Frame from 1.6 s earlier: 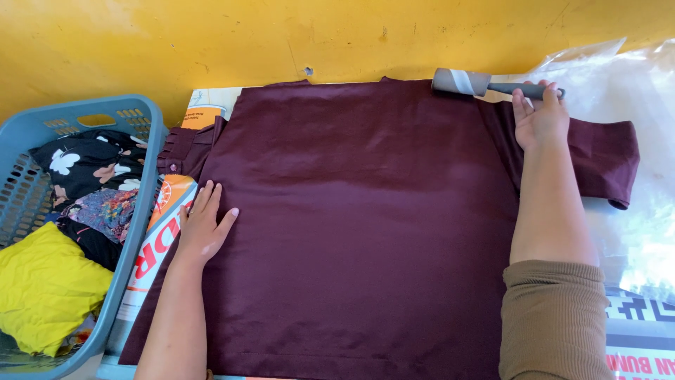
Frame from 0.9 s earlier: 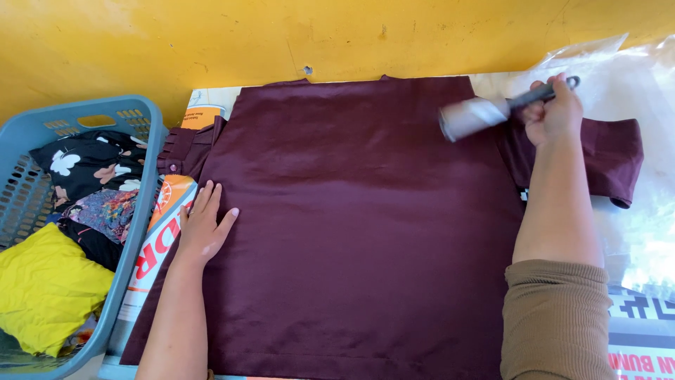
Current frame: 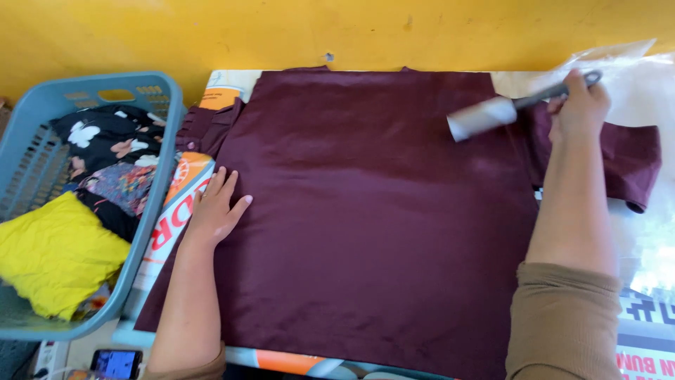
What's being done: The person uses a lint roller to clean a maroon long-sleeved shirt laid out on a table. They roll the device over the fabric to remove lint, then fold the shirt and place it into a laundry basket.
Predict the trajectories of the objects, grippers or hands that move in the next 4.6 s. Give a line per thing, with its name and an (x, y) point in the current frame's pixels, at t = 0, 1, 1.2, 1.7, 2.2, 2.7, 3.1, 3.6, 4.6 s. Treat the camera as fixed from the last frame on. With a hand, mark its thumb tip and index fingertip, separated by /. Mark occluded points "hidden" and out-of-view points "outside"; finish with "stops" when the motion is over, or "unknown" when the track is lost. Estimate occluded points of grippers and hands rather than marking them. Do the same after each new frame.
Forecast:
lint roller with gray handle: (510, 109) (203, 323) (252, 195) (226, 243) (209, 296) (204, 341) (241, 228) (257, 198) (234, 252)
left hand: (247, 197)/(234, 173) (80, 294)/(139, 241) (84, 293)/(142, 241) (85, 293)/(141, 242) (84, 292)/(141, 243) (85, 292)/(142, 242) (85, 292)/(142, 243) (86, 290)/(142, 242) (113, 279)/(146, 243)
right hand: (570, 73)/(567, 83) (243, 325)/(237, 310) (270, 230)/(269, 216) (251, 267)/(245, 250) (243, 301)/(231, 285) (236, 336)/(221, 323) (265, 259)/(259, 238) (272, 233)/(268, 209) (266, 268)/(256, 249)

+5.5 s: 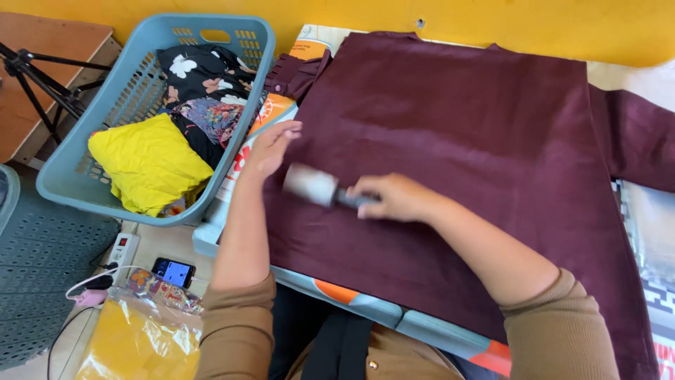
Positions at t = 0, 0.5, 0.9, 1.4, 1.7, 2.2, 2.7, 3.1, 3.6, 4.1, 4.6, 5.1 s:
lint roller with gray handle: (332, 193) (347, 156) (335, 165) (320, 204) (326, 186) (342, 161) (352, 144) (348, 156) (349, 231) (347, 275) (347, 238) (371, 177)
left hand: (286, 134)/(298, 125) (260, 124)/(273, 121) (252, 123)/(267, 120) (253, 123)/(267, 121) (255, 124)/(269, 122) (255, 123)/(268, 120) (258, 123)/(271, 121) (270, 128)/(274, 122) (280, 132)/(282, 124) stops
right hand: (358, 213)/(351, 196) (368, 187)/(364, 169) (367, 191)/(358, 177) (357, 214)/(346, 200) (354, 209)/(350, 193) (367, 189)/(365, 175) (368, 171)/(368, 158) (377, 182)/(372, 167) (387, 235)/(377, 223) (381, 264)/(368, 254) (383, 243)/(375, 232) (396, 206)/(395, 191)

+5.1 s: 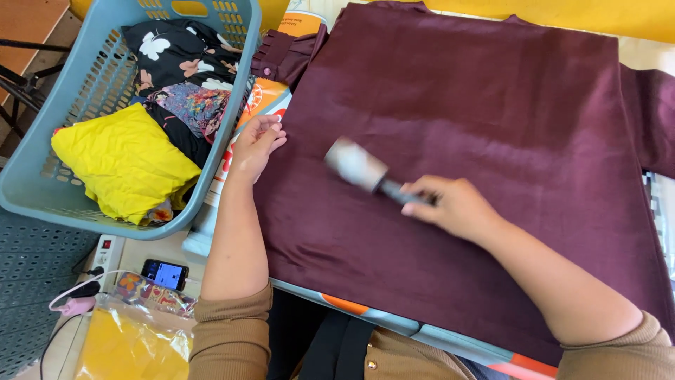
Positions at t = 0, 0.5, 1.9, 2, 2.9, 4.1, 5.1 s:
lint roller with gray handle: (379, 179) (401, 150) (349, 251) (357, 256) (421, 177) (402, 207) (436, 151)
left hand: (277, 127)/(279, 118) (278, 127)/(279, 118) (308, 135)/(308, 124) (315, 139)/(313, 122) (319, 133)/(312, 116) (327, 129)/(316, 111) (328, 129)/(316, 111)
right hand: (408, 211)/(406, 194) (417, 191)/(421, 175) (389, 250)/(380, 238) (396, 247)/(384, 233) (450, 210)/(445, 193) (439, 221)/(429, 207) (458, 189)/(454, 168)

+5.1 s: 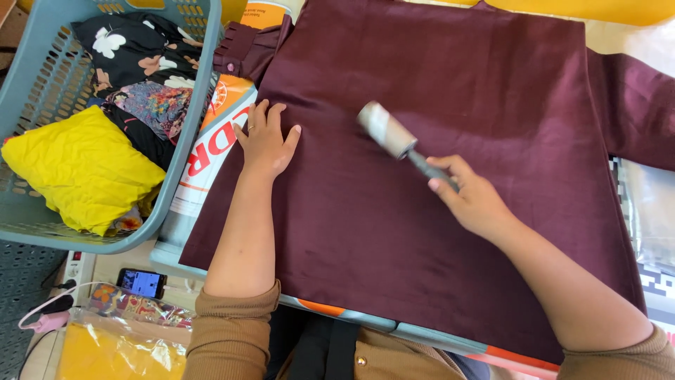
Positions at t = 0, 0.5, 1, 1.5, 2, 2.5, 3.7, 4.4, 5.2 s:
lint roller with gray handle: (407, 148) (392, 158) (390, 196) (409, 255) (411, 299) (394, 275) (396, 297) (401, 259) (477, 166)
right hand: (429, 186)/(425, 165) (427, 190)/(415, 174) (442, 211)/(422, 198) (463, 248)/(439, 243) (457, 274)/(432, 271) (441, 266)/(418, 257) (440, 276)/(412, 270) (455, 249)/(431, 239) (516, 196)/(499, 177)

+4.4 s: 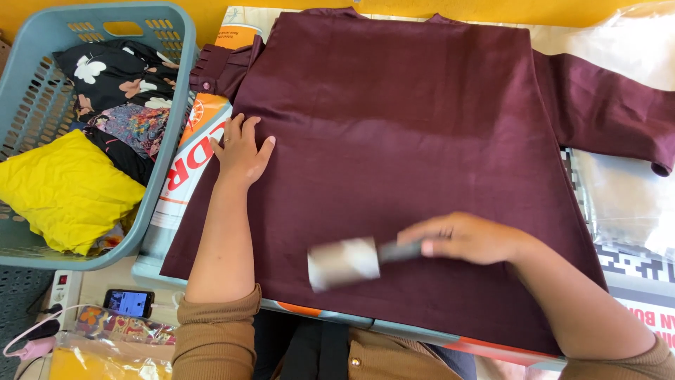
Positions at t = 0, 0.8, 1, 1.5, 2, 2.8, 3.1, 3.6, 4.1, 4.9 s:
lint roller with gray handle: (374, 256) (441, 164) (410, 261) (404, 216) (412, 179) (403, 269) (417, 163) (456, 165) (462, 225) (479, 178)
right hand: (424, 243)/(403, 236) (478, 189)/(463, 174) (455, 253)/(432, 248) (449, 227)/(431, 215) (449, 204)/(434, 187) (446, 251)/(416, 245) (450, 192)/(434, 172) (500, 196)/(477, 176) (519, 236)/(490, 223) (518, 210)/(500, 191)

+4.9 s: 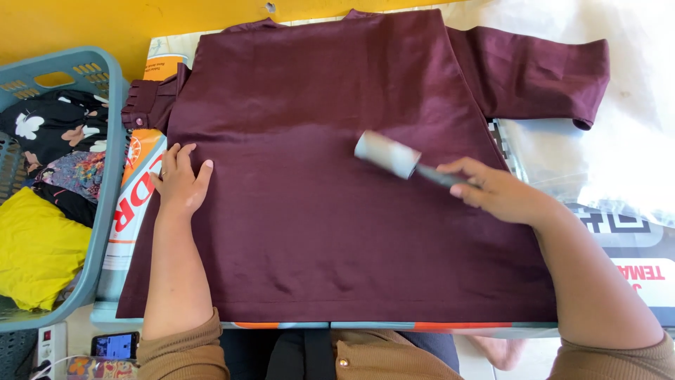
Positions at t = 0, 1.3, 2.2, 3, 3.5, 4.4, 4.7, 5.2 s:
lint roller with gray handle: (413, 166) (414, 221) (448, 166) (442, 163) (456, 150) (461, 247) (481, 162) (482, 140)
right hand: (453, 190)/(437, 174) (462, 220)/(440, 212) (497, 183)/(476, 176) (486, 185)/(468, 177) (497, 172)/(480, 162) (505, 225)/(481, 223) (529, 183)/(506, 173) (527, 163)/(514, 155)

